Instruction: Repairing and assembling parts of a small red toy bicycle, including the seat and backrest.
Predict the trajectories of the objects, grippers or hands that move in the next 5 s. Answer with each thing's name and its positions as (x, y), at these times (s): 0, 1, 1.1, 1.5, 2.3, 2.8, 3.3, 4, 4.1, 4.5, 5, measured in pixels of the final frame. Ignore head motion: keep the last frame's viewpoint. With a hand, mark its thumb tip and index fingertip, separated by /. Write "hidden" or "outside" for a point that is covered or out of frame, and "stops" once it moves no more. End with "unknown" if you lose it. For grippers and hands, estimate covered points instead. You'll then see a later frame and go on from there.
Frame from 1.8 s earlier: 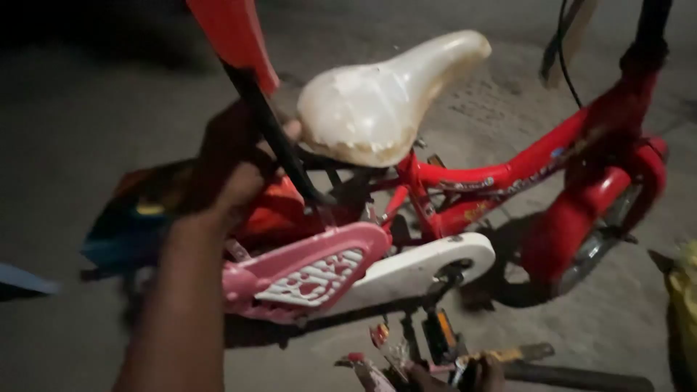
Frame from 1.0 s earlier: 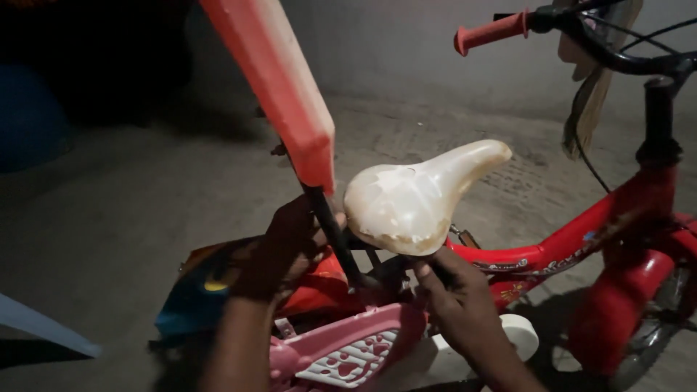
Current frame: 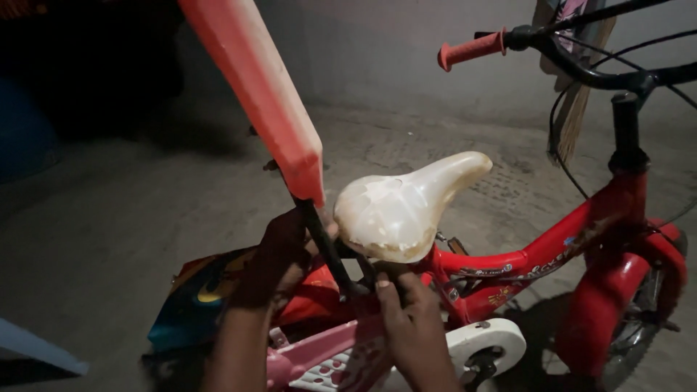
small metal wrench: (370, 270) (367, 271) (372, 271) (400, 278) (386, 278) (398, 276) (385, 275) (373, 275) (375, 276) (396, 274) (374, 271)
left hand: (337, 226)/(334, 227) (340, 227)/(332, 222) (339, 226)/(331, 222) (347, 229)/(341, 218) (358, 239)/(343, 223) stops
right hand: (383, 280)/(378, 284) (378, 286)/(375, 293) (385, 291)/(378, 289) (408, 291)/(402, 288) (396, 296)/(391, 287) (406, 290)/(401, 282) (394, 290)/(388, 284) (376, 296)/(376, 273) (378, 296)/(379, 273) (402, 292)/(397, 285) (374, 284)/(365, 259)

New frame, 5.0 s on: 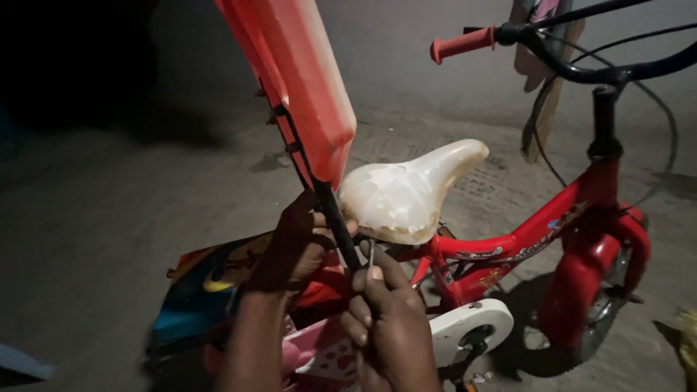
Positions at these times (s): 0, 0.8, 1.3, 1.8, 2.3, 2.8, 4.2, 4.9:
small metal wrench: (371, 258) (436, 247) (430, 233) (437, 241) (430, 234) (440, 230) (401, 288) (425, 256)
left hand: (354, 223)/(339, 213) (351, 227)/(341, 203) (352, 223)/(341, 199) (354, 225)/(342, 204) (354, 224)/(341, 205) (352, 225)/(341, 205) (359, 240)/(336, 182) (333, 187)/(366, 201)
right hand: (372, 269)/(363, 247) (406, 248)/(377, 245) (379, 254)/(373, 233) (376, 244)/(371, 227) (370, 246)/(364, 230) (371, 244)/(367, 223) (410, 302)/(415, 296) (442, 260)/(430, 262)

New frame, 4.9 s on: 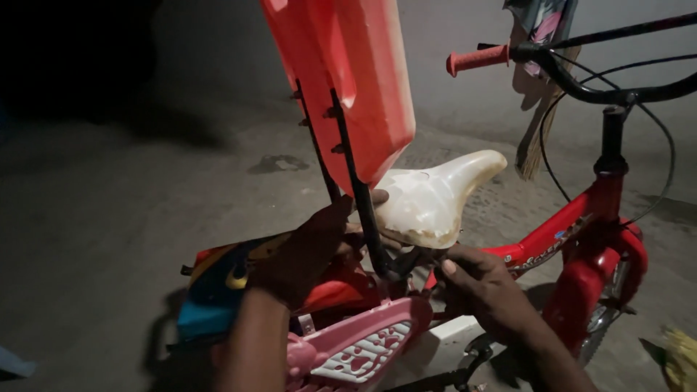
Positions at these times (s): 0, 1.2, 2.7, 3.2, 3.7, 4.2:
small metal wrench: (431, 259) (422, 260) (407, 253) (382, 253) stops
left hand: (355, 186)/(381, 203) (354, 193)/(390, 198) (350, 215)/(353, 210) (340, 205)/(351, 213) (346, 215)/(349, 213) (341, 204)/(351, 214)
right hand: (448, 263)/(436, 265) (441, 277)/(430, 258) (411, 263)/(402, 258) (393, 261)/(382, 257) (392, 252)/(388, 263) (387, 265)/(376, 262)

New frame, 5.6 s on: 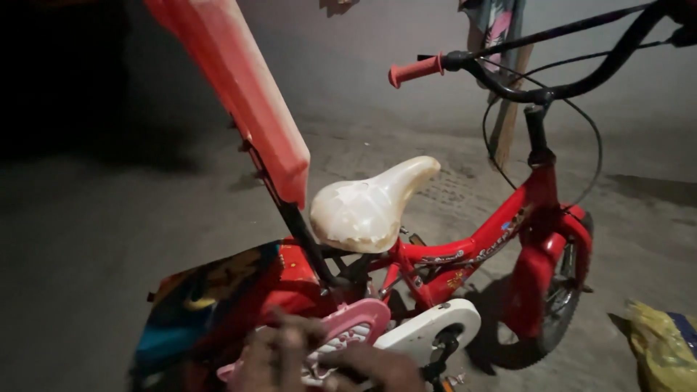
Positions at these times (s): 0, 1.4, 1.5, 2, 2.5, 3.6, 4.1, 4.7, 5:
small metal wrench: (300, 332) hidden hidden hidden hidden hidden hidden (344, 330) (372, 309)
left hand: (294, 326)/(300, 330) (307, 264)/(307, 256) (308, 265)/(307, 254) (317, 271)/(323, 259) (311, 263)/(317, 251) (310, 264)/(317, 261) (312, 271)/(322, 266) (332, 318)/(331, 314) (276, 266)/(271, 278)
right hand: (341, 362)/(336, 350) (354, 168)/(361, 171) (354, 168)/(360, 171) (358, 170)/(363, 175) (357, 172)/(362, 176) (359, 174)/(363, 178) (361, 180)/(364, 183) (362, 358)/(360, 334) (383, 332)/(381, 321)

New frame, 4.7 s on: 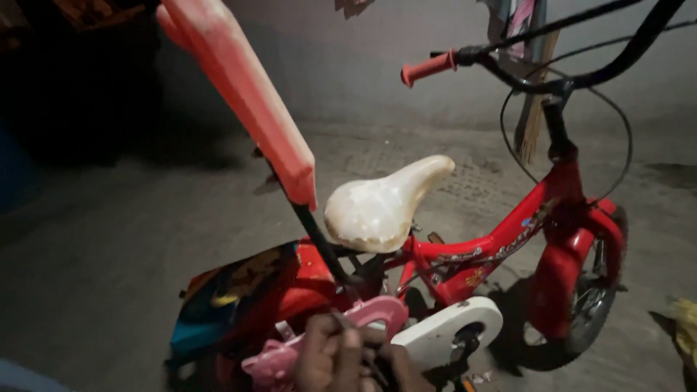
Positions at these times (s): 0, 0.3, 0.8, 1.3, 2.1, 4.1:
small red bicycle: (415, 254) (415, 254) (409, 255) (408, 250) (401, 249) (400, 252)
small metal wrench: (357, 336) (387, 314) (364, 264) (357, 257) (338, 257) hidden
left hand: (343, 324)/(343, 320) (288, 271)/(284, 283) (304, 234)/(320, 232) (301, 231)/(316, 229) (306, 226)/(313, 230) (323, 226)/(319, 220)
right hand: (376, 364)/(375, 340) (398, 338)/(396, 327) (372, 276)/(372, 275) (367, 269)/(360, 268) (345, 267)/(340, 261) unknown

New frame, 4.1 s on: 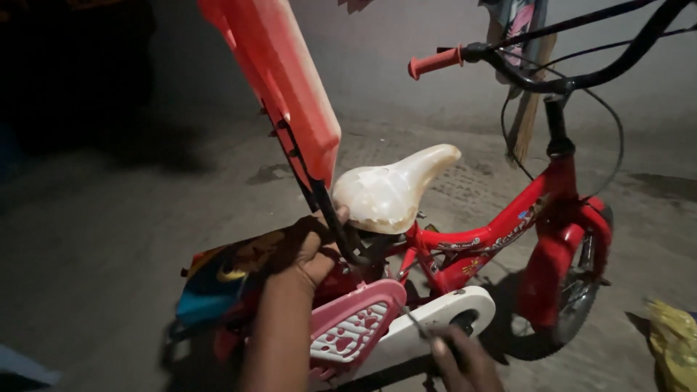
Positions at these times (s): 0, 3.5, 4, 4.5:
small red bicycle: (419, 240) (437, 248) (437, 248) (389, 254)
left hand: (343, 211)/(338, 205) (400, 173)/(400, 166) (465, 232)/(459, 230) (274, 226)/(277, 215)

